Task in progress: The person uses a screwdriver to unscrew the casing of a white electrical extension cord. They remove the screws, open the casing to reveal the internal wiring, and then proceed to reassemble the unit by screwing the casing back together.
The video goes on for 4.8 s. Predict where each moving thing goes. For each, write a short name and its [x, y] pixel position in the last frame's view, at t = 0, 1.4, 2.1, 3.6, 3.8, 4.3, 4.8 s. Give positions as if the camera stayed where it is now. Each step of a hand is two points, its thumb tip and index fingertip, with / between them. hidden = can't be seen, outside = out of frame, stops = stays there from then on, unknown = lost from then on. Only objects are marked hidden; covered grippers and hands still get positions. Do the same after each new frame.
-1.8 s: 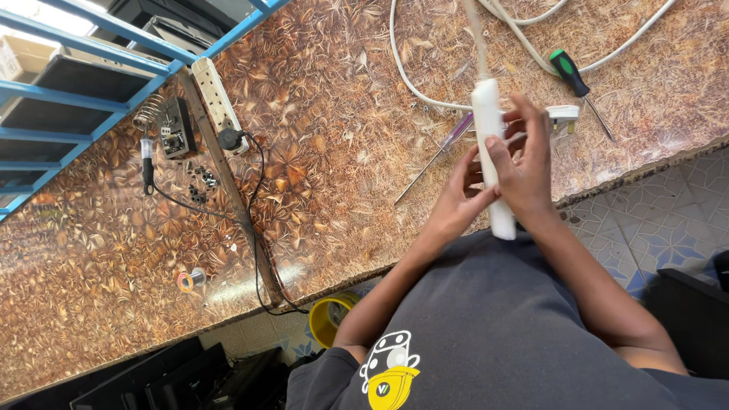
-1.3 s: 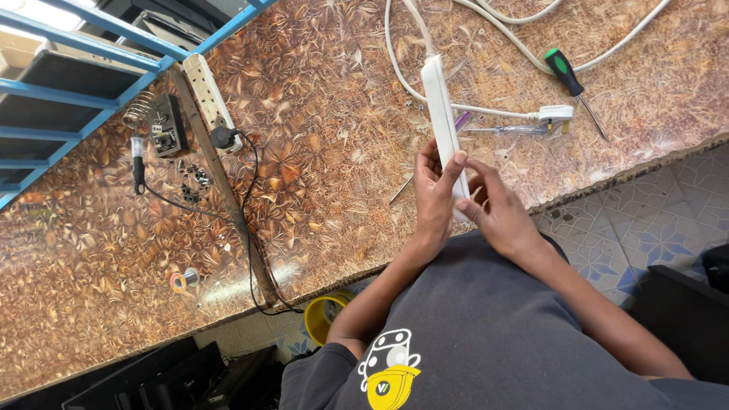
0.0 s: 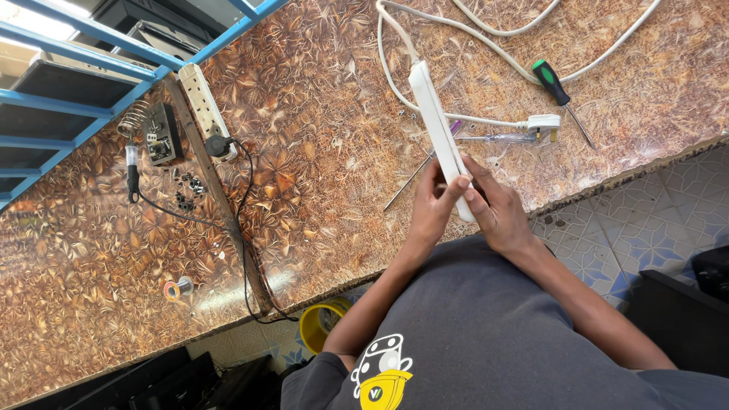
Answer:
white power strip with cord: [441, 140] [440, 194] [420, 185] [410, 187] [410, 188] [417, 189] [419, 192]
clear tester screwdriver with blue cap: [501, 139] [501, 139] [501, 139] [449, 198] [452, 199] [444, 196] [462, 198]
left hand: [465, 173]/[453, 155] [473, 233]/[472, 207] [412, 161]/[418, 156] [391, 160]/[414, 159] [400, 160]/[417, 159] [423, 159]/[415, 154] [426, 160]/[427, 162]
right hand: [472, 195]/[464, 158] [477, 234]/[457, 194] [447, 240]/[450, 185] [456, 214]/[433, 193] [462, 214]/[438, 193] [461, 227]/[443, 198] [465, 206]/[449, 194]

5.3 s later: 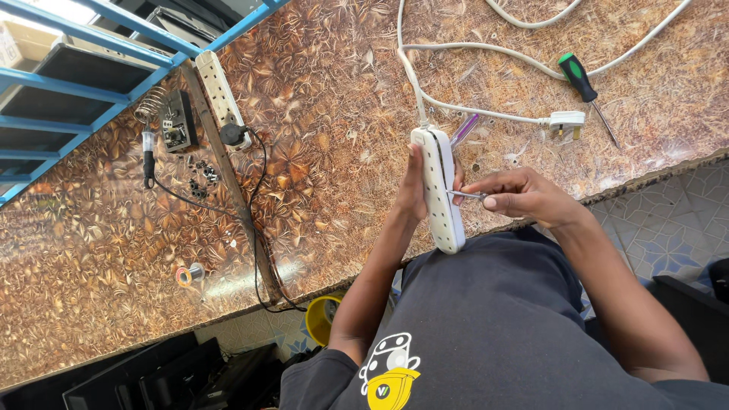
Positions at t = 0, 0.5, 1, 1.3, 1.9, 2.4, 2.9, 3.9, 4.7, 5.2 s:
white power strip with cord: [437, 189] [436, 184] [439, 186] [447, 189] [443, 193] [457, 187] [467, 193] [413, 181] [429, 186] [421, 171]
clear tester screwdriver with blue cap: [481, 197] [481, 195] [477, 198] [486, 209] [502, 198] [497, 181] [498, 180] [460, 204] [457, 203] [439, 212]
left hand: [409, 143]/[460, 167] [461, 156]/[430, 141] [457, 167]/[441, 150] [467, 182]/[451, 156] [467, 197]/[440, 161] [472, 200]/[445, 161] [480, 211]/[457, 175] [419, 145]/[407, 141] [446, 160]/[417, 143] [398, 170]/[405, 118]
right hand: [488, 205]/[471, 188] [477, 206]/[464, 186] [481, 206]/[464, 189] [491, 222]/[466, 205] [501, 213]/[483, 182] [504, 191]/[507, 187] [500, 189]/[513, 191] [461, 210]/[458, 200] [463, 209]/[465, 204] [458, 238]/[438, 210]

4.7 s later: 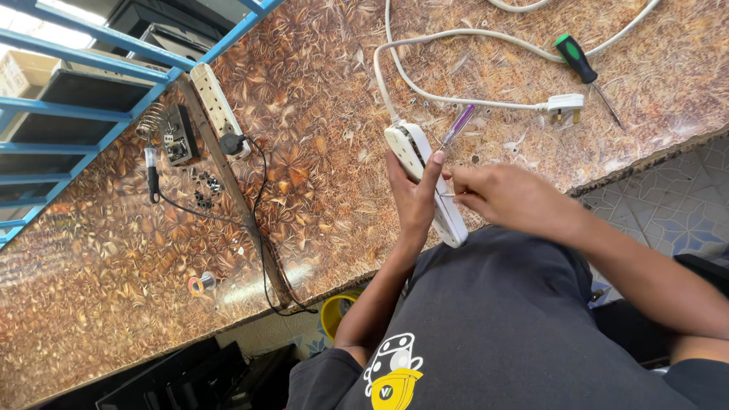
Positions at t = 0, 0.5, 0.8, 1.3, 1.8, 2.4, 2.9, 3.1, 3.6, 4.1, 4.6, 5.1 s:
white power strip with cord: [426, 182] [416, 167] [424, 167] [409, 157] [390, 164] [388, 185] [396, 185] [397, 187] [399, 189] [401, 189] stops
clear tester screwdriver with blue cap: [456, 197] [437, 205] [449, 211] [446, 225] [488, 176] [445, 169] hidden hidden hidden [467, 185] stops
thin metal pick: hidden hidden hidden hidden hidden hidden hidden hidden hidden [426, 153] [424, 159] [446, 191]
purple-handled screwdriver: [448, 140] [448, 140] [448, 140] [448, 140] [448, 140] [448, 140] [450, 122] [455, 127] [454, 131] [433, 147] stops
left hand: [440, 155]/[412, 139] [392, 168]/[397, 115] [368, 163]/[419, 125] [358, 141]/[389, 93] [341, 145]/[374, 109] [343, 169]/[380, 140] [350, 169]/[389, 140] [351, 170]/[390, 141] [353, 171]/[392, 142] [355, 170]/[394, 143] [358, 169]/[399, 142] [361, 168]/[402, 141]
right hand: [463, 203]/[464, 198] [458, 233]/[436, 205] [466, 244]/[437, 209] [459, 248]/[431, 217] [492, 188]/[493, 171] [445, 167]/[451, 162] [433, 136]/[423, 126] [433, 136]/[425, 126] [432, 141]/[420, 132] [429, 141]/[408, 109] [423, 149]/[404, 141] [428, 189]/[420, 189]

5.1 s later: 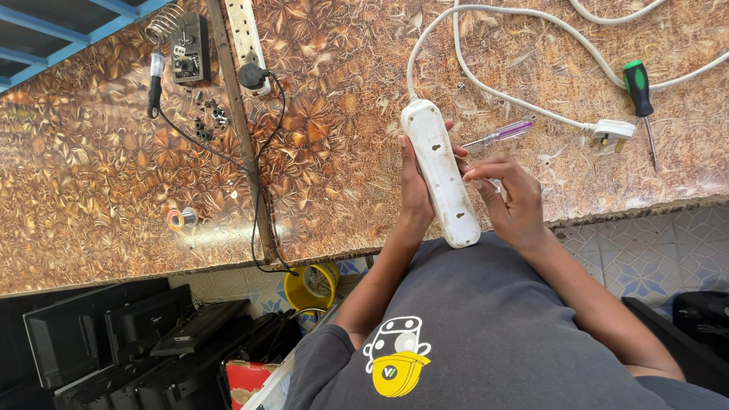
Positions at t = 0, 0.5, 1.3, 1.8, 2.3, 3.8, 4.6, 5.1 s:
thin metal pick: [496, 184] [482, 196] [485, 188] [498, 162] [486, 189] [492, 174] [492, 183] [491, 185]
right hand: [477, 177]/[468, 175] [473, 179]/[460, 178] [467, 174]/[462, 176] [470, 166]/[473, 164] [462, 175]/[459, 175] stops

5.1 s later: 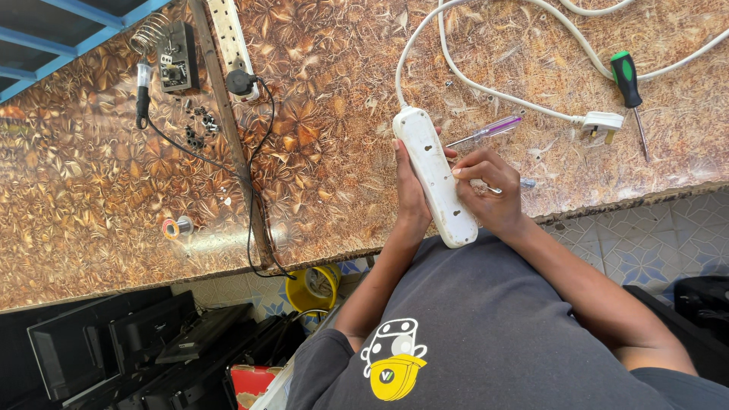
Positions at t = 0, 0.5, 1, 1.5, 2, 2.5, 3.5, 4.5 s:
white power strip with cord: [435, 177] [433, 178] [435, 173] [437, 175] [428, 171] [428, 167] [394, 173] [394, 173]
thin metal pick: [481, 183] [467, 191] [486, 168] [486, 158] [499, 134] [502, 139] [489, 141] [467, 153]
left hand: [395, 143]/[438, 128] [393, 143]/[435, 133] [395, 138]/[438, 125] [396, 140]/[442, 126] [408, 139]/[433, 140] [439, 134]/[390, 122] [369, 158]/[370, 151] [219, 202]/[215, 196]
right hand: [456, 173]/[452, 173] [444, 180]/[439, 181] [458, 169]/[459, 166] [464, 164]/[467, 157] [476, 136]/[480, 132] [474, 141]/[478, 138] [469, 144]/[475, 141] [441, 160]/[446, 160]

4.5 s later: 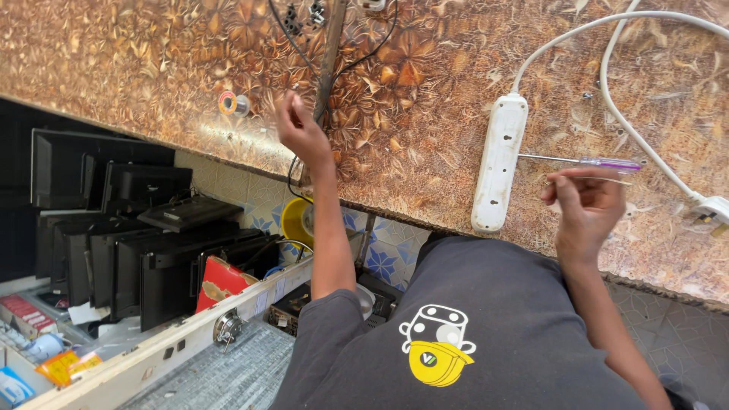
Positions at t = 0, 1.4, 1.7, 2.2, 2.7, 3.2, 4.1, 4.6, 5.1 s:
thin metal pick: [595, 179] [513, 176] [505, 181] [521, 173] [519, 175] [508, 186] [526, 155] [535, 154] [566, 154]
left hand: [303, 101]/[300, 93] [486, 152]/[489, 139] [487, 152]/[489, 140] [488, 153]/[490, 142] [486, 152]/[490, 142] [488, 154]/[490, 143] [483, 152]/[489, 142] [492, 169]/[489, 159] [422, 133]/[424, 132]
right hand: [559, 172]/[567, 175] [498, 166]/[493, 167] [493, 169]/[487, 170] [503, 164]/[501, 165] [501, 163]/[500, 164] [497, 170]/[490, 170] [500, 160]/[503, 154] [505, 153]/[513, 150] [536, 149]/[543, 150]

